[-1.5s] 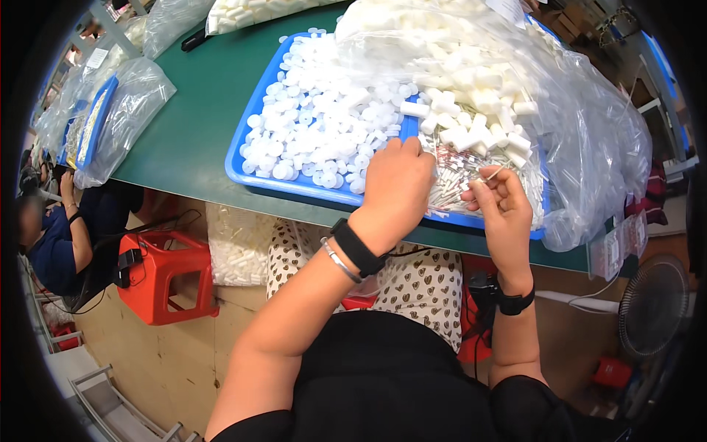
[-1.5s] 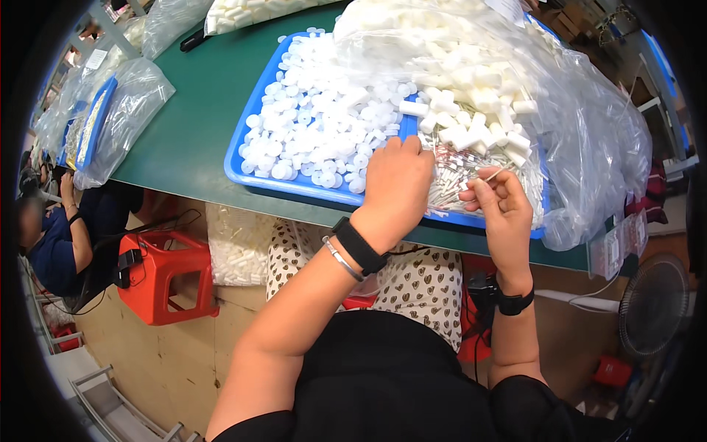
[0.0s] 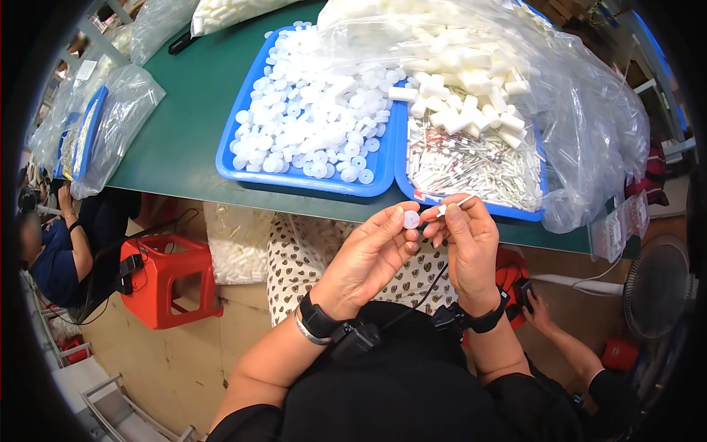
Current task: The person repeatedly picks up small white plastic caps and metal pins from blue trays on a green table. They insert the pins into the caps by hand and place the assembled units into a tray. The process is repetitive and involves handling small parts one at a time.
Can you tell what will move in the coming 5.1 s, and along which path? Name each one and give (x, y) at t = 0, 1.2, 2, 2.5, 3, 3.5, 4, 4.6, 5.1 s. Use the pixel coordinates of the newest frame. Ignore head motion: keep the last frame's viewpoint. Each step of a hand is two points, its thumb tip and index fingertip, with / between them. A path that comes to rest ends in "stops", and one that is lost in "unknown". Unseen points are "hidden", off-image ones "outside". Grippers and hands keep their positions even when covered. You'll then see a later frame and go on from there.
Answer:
translucent white round cap: (411, 220) (385, 226) (399, 237) (375, 232) (375, 235) (374, 237) (368, 233) (366, 230) (357, 224)
metal pin with white collar: (453, 206) (398, 230) (405, 240) (386, 237) (389, 239) (384, 242) (383, 249) (386, 244) (379, 235)
left hand: (395, 210)/(414, 206) (377, 223)/(387, 213) (388, 233)/(403, 229) (367, 228)/(378, 223) (367, 226)/(378, 222) (365, 234)/(376, 227) (359, 231)/(372, 225) (348, 224)/(373, 216) (346, 223)/(363, 211)
right hand: (452, 206)/(443, 204) (407, 240)/(407, 237) (407, 246)/(407, 242) (396, 243)/(403, 251) (400, 247)/(408, 255) (392, 251)/(403, 260) (458, 223)/(461, 221) (493, 179)/(494, 177) (474, 199)/(477, 192)

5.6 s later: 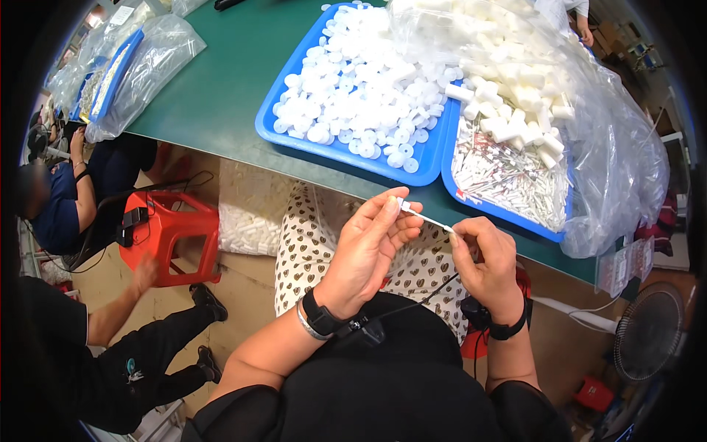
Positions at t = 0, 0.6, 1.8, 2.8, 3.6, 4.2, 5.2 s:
translucent white round cap: (400, 203) (385, 228) (292, 225) (285, 225) (422, 203) (434, 204) (417, 224)
metal pin with white collar: (423, 218) (395, 237) (300, 232) hidden (432, 227) (448, 223) (445, 258)
thin white sleeve: (450, 230) (402, 242) (303, 234) hidden (436, 233) (454, 229) hidden
white foam cylinder: hidden hidden hidden hidden (522, 127) (448, 210) (434, 245)
left hand: (389, 201)/(404, 192) (378, 227)/(392, 215) (282, 221)/(295, 218) (275, 224)/(285, 218) (410, 195)/(434, 190) (422, 203)/(441, 193) (430, 221)/(435, 224)
right hand: (455, 236)/(461, 233) (411, 234)/(401, 253) (374, 218)/(372, 213) (349, 220)/(345, 207) (522, 140)/(528, 124) (448, 230)/(457, 219) (578, 204)/(575, 189)

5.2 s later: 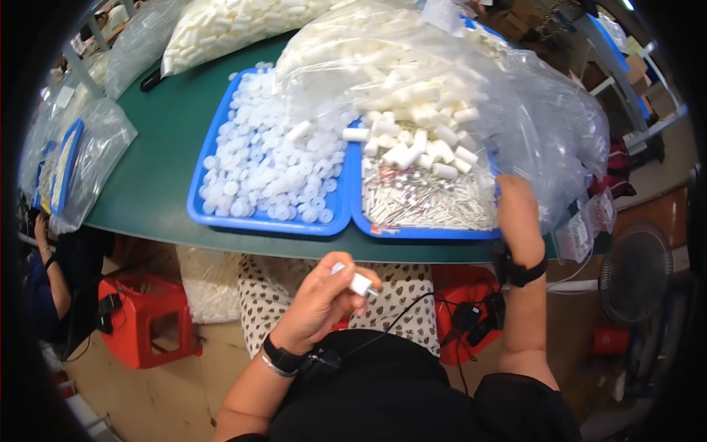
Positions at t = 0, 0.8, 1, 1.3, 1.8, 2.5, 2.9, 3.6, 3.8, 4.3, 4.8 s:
translucent white round cap: (338, 270) (314, 270) (309, 269) (321, 275) (331, 288) (332, 281) (327, 278) (330, 277) (331, 279) (324, 283) (303, 279)
metal pin with white collar: (372, 293) (354, 267) (348, 265) hidden hidden hidden hidden hidden hidden hidden hidden
white foam cylinder: (359, 284) (340, 268) (334, 266) (338, 269) (341, 287) (346, 280) (337, 279) (340, 280) (337, 283) (337, 291) (314, 282)
short clear tube: hidden (370, 268) (366, 266) (358, 265) (348, 286) (354, 280) (343, 280) (346, 282) (341, 286) (346, 298) (321, 284)
left hand: (348, 265)/(355, 265) (326, 259)/(336, 257) (320, 259)/(329, 255) (339, 268)/(340, 258) (352, 285)/(356, 253) (324, 266)/(351, 250) (319, 265)/(343, 248) (310, 270)/(346, 253) (312, 265)/(347, 254) (307, 267)/(339, 254) (294, 268)/(312, 271)
right hand: (508, 195)/(502, 182) (363, 282)/(363, 262) (362, 278)/(363, 259) (360, 280)/(361, 260) (350, 293)/(342, 278) (343, 287)/(341, 270) (331, 286)/(333, 270) (336, 285)/(337, 275) (340, 285)/(337, 292) (341, 272)/(329, 299) (348, 276)/(349, 264)

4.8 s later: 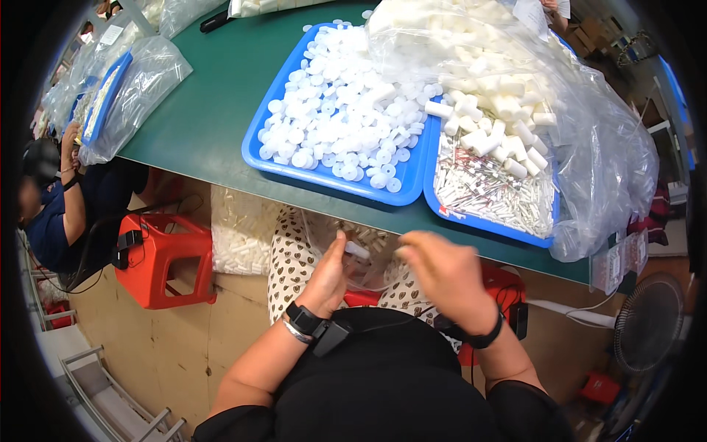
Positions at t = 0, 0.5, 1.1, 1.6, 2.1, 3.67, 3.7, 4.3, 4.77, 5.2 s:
translucent white round cap: hidden hidden hidden (423, 214) (412, 231) (409, 242) stops
metal pin with white collar: hidden hidden (515, 185) (456, 211) (450, 217) (433, 244) (432, 244) (416, 242) stops
left hand: (341, 233)/(359, 239) (399, 187)/(396, 178) (396, 178)/(403, 160) (416, 219)/(420, 202) (403, 226)/(414, 221) (400, 232)/(409, 226) (400, 232)/(409, 225) (398, 232)/(414, 236) (400, 235)/(414, 233) (403, 236)/(413, 230)
right hand: (405, 252)/(409, 240) (480, 188)/(480, 185) (523, 184)/(514, 177) (464, 212)/(453, 210) (455, 218)/(447, 215) (431, 244)/(431, 240) (426, 246)/(428, 242) (431, 253)/(426, 240) (423, 250)/(423, 246) (418, 250)/(420, 246)

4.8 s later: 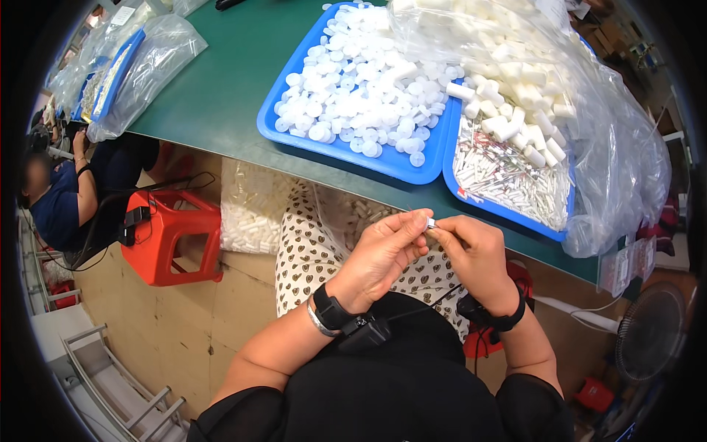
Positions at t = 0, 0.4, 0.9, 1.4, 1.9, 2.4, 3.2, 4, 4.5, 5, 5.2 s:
translucent white round cap: (429, 223) (426, 221) (417, 212) (404, 194) (406, 196) (421, 208) (418, 210) (436, 212) (430, 214) (426, 216) (428, 229)
metal pin with white collar: (433, 223) (431, 223) (435, 228) (428, 209) (429, 204) (433, 214) (433, 224) (447, 228) (452, 238) (456, 247) (452, 263)
thin white sleeve: hidden hidden hidden (455, 219) (452, 213) (443, 217) (438, 228) (451, 232) hidden hidden hidden
white foam cylinder: hidden hidden hidden hidden hidden hidden (539, 149) (448, 217) (443, 226) (443, 231) (443, 247)
left hand: (416, 215)/(430, 215) (419, 217)/(429, 213) (405, 206)/(423, 202) (394, 190)/(409, 182) (397, 192)/(411, 182) (414, 208)/(425, 194) (410, 204)/(427, 200) (428, 207)/(441, 204) (424, 213)/(435, 199) (434, 222)/(441, 210) (443, 231)/(445, 228)
right hand: (439, 233)/(440, 228) (434, 232)/(436, 228) (478, 174)/(486, 176) (463, 226)/(464, 223) (453, 220)/(460, 215) (445, 222)/(452, 218) (536, 158)/(545, 149) (448, 237)/(455, 223) (453, 228)/(454, 218) (572, 175)/(570, 159) (570, 170)/(566, 148)

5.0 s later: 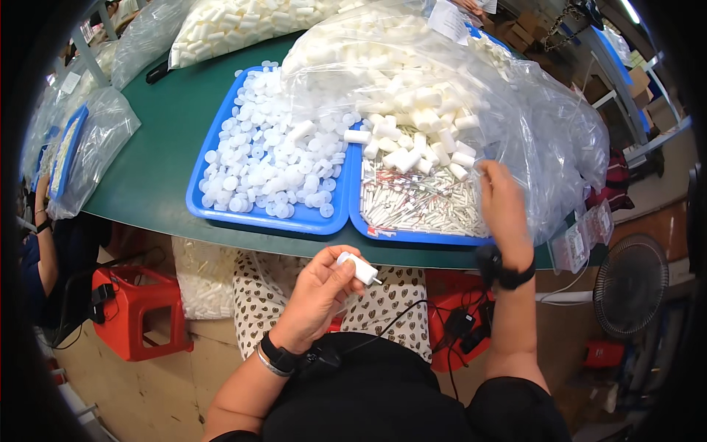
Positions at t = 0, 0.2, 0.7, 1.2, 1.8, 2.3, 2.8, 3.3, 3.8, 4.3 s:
translucent white round cap: (342, 260) (347, 271) (337, 268) (325, 264) (323, 267) (345, 287) (344, 277) (333, 273) (329, 275) (321, 275)
metal pin with white collar: (377, 281) (377, 296) (376, 275) (367, 271) (362, 266) hidden hidden hidden hidden hidden
white foam cylinder: (361, 270) (365, 284) (361, 272) (350, 269) (346, 266) (356, 284) (356, 276) (345, 277) (340, 280) (332, 284)
short clear tube: hidden hidden hidden (374, 275) (369, 268) (365, 284) (364, 277) (354, 280) (348, 285) (342, 292)
left hand: (349, 263)/(356, 251) (360, 269)/(364, 266) (352, 261)/(364, 265) (339, 254)/(351, 263) (336, 255)/(344, 257) (372, 288)/(375, 258) (338, 262)/(363, 245) (319, 259)/(352, 249) (311, 268)/(346, 254) (299, 262)/(335, 250)
right hand: (487, 180)/(482, 165) (488, 174)/(480, 155) (488, 176)/(498, 157) (383, 280)/(386, 257) (364, 282)/(369, 259) (360, 290)/(353, 283) (354, 284)/(353, 268) (343, 286)/(341, 266) (335, 290)/(335, 279) (337, 268)/(321, 295)

